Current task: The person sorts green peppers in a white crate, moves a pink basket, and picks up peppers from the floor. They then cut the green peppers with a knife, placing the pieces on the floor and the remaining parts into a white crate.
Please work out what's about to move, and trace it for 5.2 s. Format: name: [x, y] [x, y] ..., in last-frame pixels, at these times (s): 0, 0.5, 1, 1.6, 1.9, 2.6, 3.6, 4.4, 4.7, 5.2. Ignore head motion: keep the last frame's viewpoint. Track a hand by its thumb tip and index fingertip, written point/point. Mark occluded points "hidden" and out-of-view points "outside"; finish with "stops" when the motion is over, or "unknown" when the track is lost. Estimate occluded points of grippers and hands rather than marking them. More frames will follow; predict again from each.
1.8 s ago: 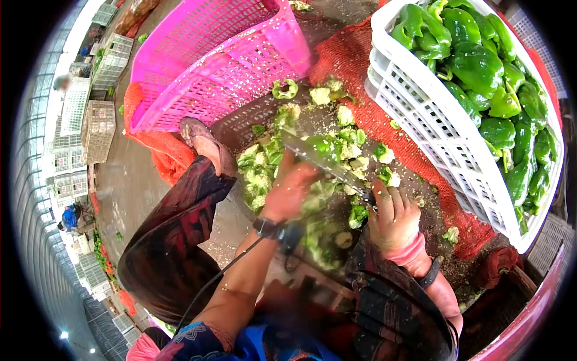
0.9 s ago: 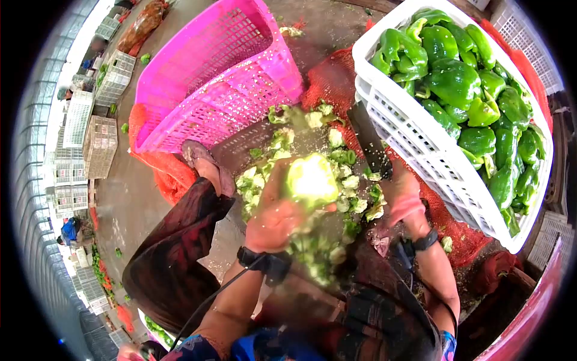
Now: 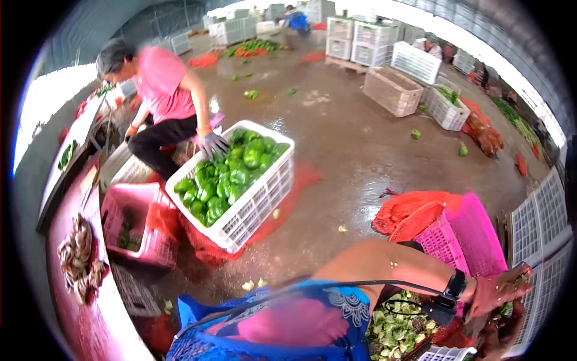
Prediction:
cored green bell pepper: [507, 305] [470, 293] [464, 302] [462, 302] [470, 299] [477, 285] [480, 307] [481, 326] [488, 321] [495, 349]
left hand: [514, 297]/[524, 286] [475, 288]/[481, 285] [469, 295]/[472, 297] [471, 298]/[476, 296] [467, 292]/[481, 289] [487, 277]/[491, 276] [496, 272]/[488, 290] [491, 305]/[506, 288] [486, 261]/[485, 268] [493, 280]/[489, 284]
right hand: [493, 320]/[507, 303] [464, 290]/[468, 280] [458, 303]/[470, 288] [454, 307]/[469, 295] [464, 305]/[481, 295] [474, 317]/[491, 307] [488, 314]/[486, 308] [500, 328]/[501, 308] [506, 323]/[510, 309] [496, 345]/[505, 343]

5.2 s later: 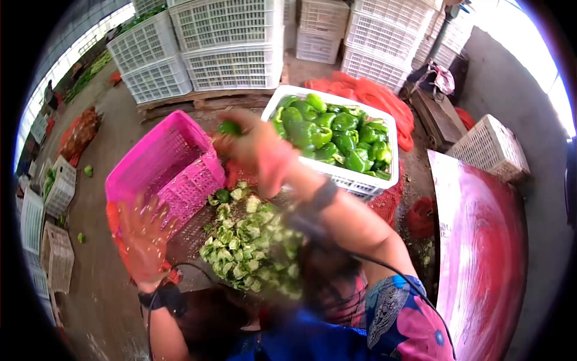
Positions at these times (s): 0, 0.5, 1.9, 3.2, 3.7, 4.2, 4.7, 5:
cored green bell pepper: [230, 129] [379, 153] [353, 119] [372, 125] [371, 131] stops
left hand: [123, 215]/[142, 194] [148, 204]/[168, 195] [156, 205]/[172, 195] [196, 197]/[207, 191] [208, 196]/[220, 192] [208, 201]/[219, 195] [210, 207]/[218, 205] [207, 212]/[218, 211]
right hand: [217, 140]/[221, 114] [383, 158]/[382, 146] [344, 119]/[345, 115] [377, 118]/[378, 111] [331, 151]/[331, 138] [314, 134]/[316, 118] [305, 145]/[302, 129] [311, 150]/[309, 132]

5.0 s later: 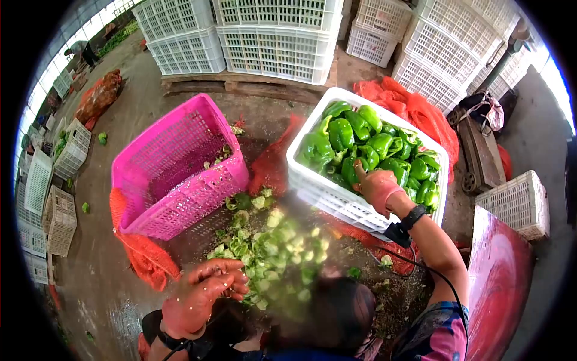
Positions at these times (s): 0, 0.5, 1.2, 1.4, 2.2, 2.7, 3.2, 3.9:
left hand: [223, 271]/[237, 263] [235, 277]/[247, 266] [251, 256]/[259, 251] [254, 257]/[262, 250] [267, 252]/[271, 250] [263, 267]/[267, 260] [276, 266]/[279, 259] [205, 238]/[204, 224]
right hand: [358, 184]/[358, 159] [337, 154]/[335, 142] [353, 123]/[355, 118] [361, 119]/[367, 104] [376, 124]/[377, 122] [343, 156]/[355, 141] [380, 198]/[381, 192] [343, 241]/[342, 236]

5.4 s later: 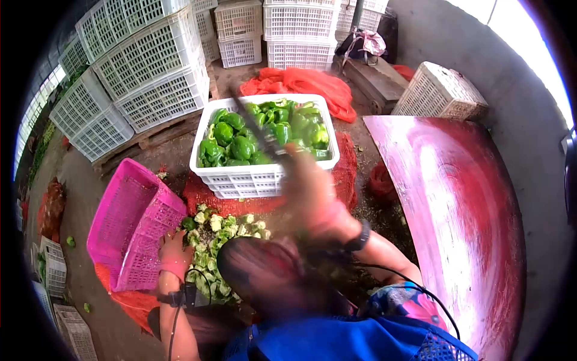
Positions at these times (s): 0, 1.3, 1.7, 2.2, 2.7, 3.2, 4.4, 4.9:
cleaver knife: [257, 131] [332, 167] [380, 143] [432, 165] stops
pink plastic basket: [133, 226] [133, 226] [133, 226] [133, 226] [133, 226] [135, 226] [132, 286] [133, 286]
left hand: [186, 247]/[180, 229] [192, 244]/[187, 233] [191, 245]/[187, 236] [194, 260]/[192, 258] [156, 241]/[156, 243] [131, 268]/[121, 249] [143, 332]/[139, 332] [168, 312]/[157, 294]
right hand: [282, 180]/[285, 155] [336, 204]/[336, 206] [378, 176]/[376, 178] [290, 207]/[289, 201] [201, 208]/[199, 199] [209, 227]/[209, 221] [202, 233]/[199, 228] [221, 236]/[219, 228]

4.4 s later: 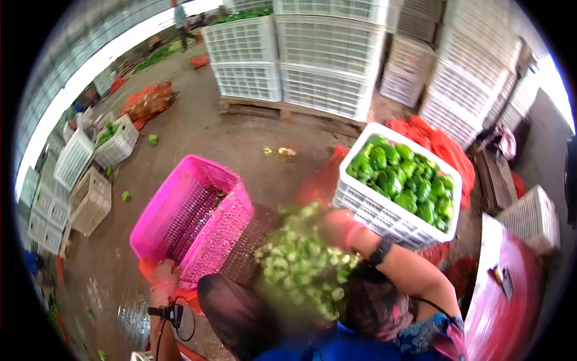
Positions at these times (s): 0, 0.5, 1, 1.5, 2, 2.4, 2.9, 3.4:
left hand: [178, 269]/[173, 266] [249, 285]/[249, 263] [271, 250]/[267, 239] [265, 243]/[265, 235] [346, 167]/[339, 163] [371, 175]/[361, 166] [370, 178]/[361, 169] [397, 173]/[395, 152]
right hand: [324, 234]/[322, 227] [337, 246]/[337, 238] [336, 250]/[337, 240] [362, 233]/[356, 217] [460, 208]/[465, 208] [444, 201]/[449, 205] [443, 207]/[447, 202] [426, 165]/[432, 156]

